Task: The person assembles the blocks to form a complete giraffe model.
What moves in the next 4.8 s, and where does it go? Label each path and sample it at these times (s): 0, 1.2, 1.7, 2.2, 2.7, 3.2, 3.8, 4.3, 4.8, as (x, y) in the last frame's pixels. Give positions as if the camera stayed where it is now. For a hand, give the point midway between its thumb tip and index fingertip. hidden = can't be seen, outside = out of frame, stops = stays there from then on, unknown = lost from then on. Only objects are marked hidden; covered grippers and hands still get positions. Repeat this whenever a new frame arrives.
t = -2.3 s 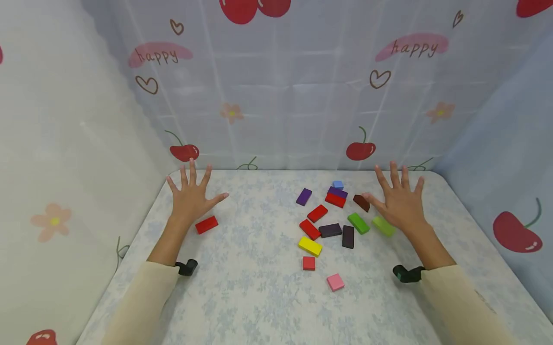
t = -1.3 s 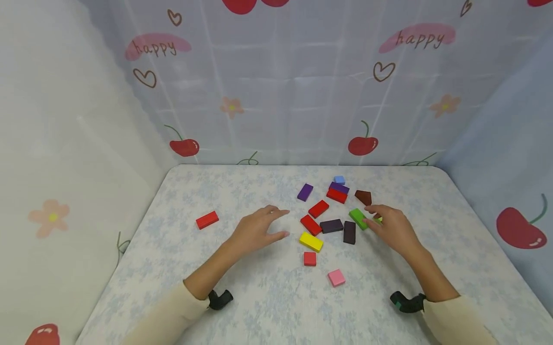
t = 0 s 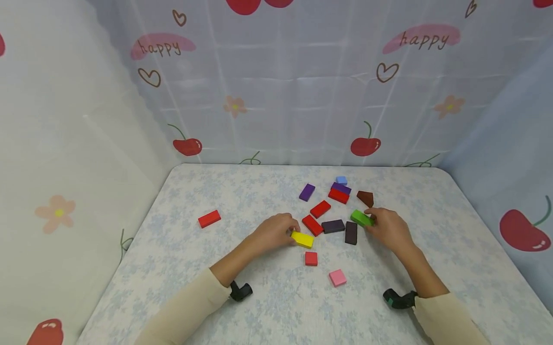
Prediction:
yellow rectangular block: (302, 240) (260, 231) stops
green rectangular block: (362, 218) (292, 236) (272, 250) (267, 248) (263, 245) stops
left hand: (299, 239) (260, 224) (262, 228) (262, 229) stops
right hand: (367, 220) (300, 239) (278, 252) (274, 251) (270, 249) (269, 247) (321, 230) (352, 233) (359, 232)

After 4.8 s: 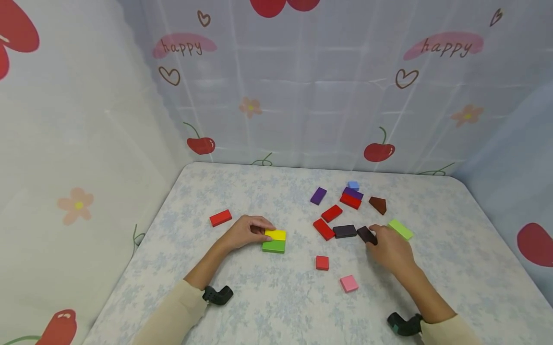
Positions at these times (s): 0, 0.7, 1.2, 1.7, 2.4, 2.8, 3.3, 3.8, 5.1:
dark brown rectangular block: (367, 236) (358, 229) (329, 234) (312, 237) (299, 237) stops
dark brown rectangular block: (345, 231) (345, 231) (345, 231) (345, 231) (345, 231) (345, 231) (345, 231) (344, 231) (326, 240)
right hand: (372, 238) (361, 235) (334, 238) (315, 239) (302, 239) (299, 238) (318, 228) (352, 230) (335, 244)

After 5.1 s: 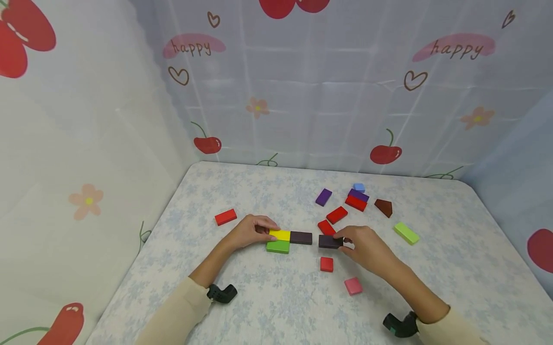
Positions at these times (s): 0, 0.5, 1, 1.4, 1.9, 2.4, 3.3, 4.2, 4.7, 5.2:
dark brown rectangular block: (331, 241) (310, 250) (303, 250) stops
light green rectangular block: (406, 233) (406, 233) (406, 233) (406, 233) (406, 233) (406, 233) (406, 233) (403, 233) (401, 235) (396, 238)
right hand: (340, 245) (318, 252) (310, 255) (309, 254) (307, 247) (306, 249) (360, 225) (411, 225) (403, 232) (397, 240)

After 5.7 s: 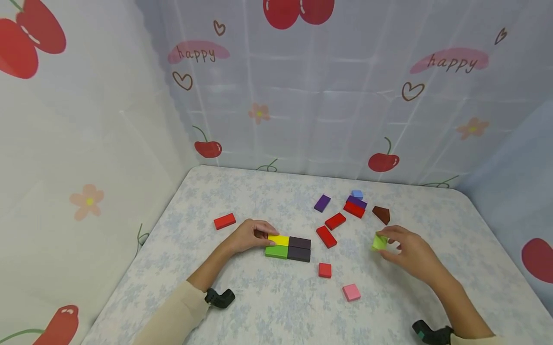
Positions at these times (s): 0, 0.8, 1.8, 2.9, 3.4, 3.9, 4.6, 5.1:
light green rectangular block: (380, 242) (346, 251) (298, 271) (276, 280) (272, 276) (268, 268) stops
right hand: (380, 245) (345, 256) (298, 279) (278, 287) (275, 284) (272, 276) (278, 263) (323, 231)

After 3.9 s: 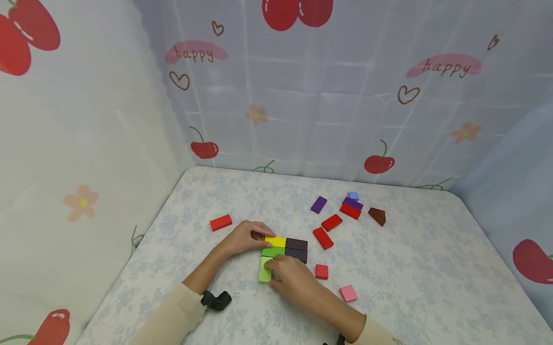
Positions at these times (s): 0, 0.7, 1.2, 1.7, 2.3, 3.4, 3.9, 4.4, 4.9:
red rectangular block: (323, 238) (323, 238) (323, 238) (322, 238) (320, 240) (311, 256) (301, 284) (300, 282) (300, 276)
right hand: (269, 278) (275, 265) (320, 232) (327, 239) (324, 242) (312, 261) (302, 289) (302, 294) (302, 288)

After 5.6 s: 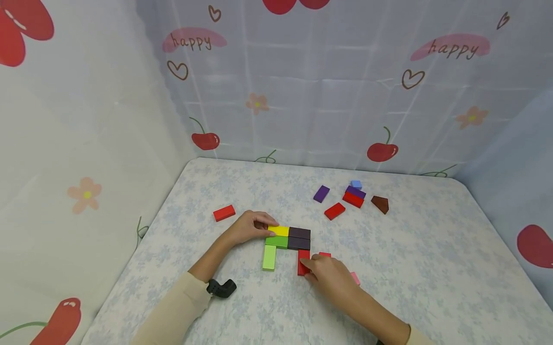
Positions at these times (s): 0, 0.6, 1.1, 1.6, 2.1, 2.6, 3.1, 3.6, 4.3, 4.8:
pink square block: (355, 278) (355, 278) (355, 278) (352, 281) (342, 283) (317, 295) (297, 300) (283, 290) (268, 279) (267, 276)
right hand: (306, 271) (307, 267) (343, 259) (356, 283) (346, 284) (321, 296) (300, 303) (287, 293) (272, 283) (271, 279)

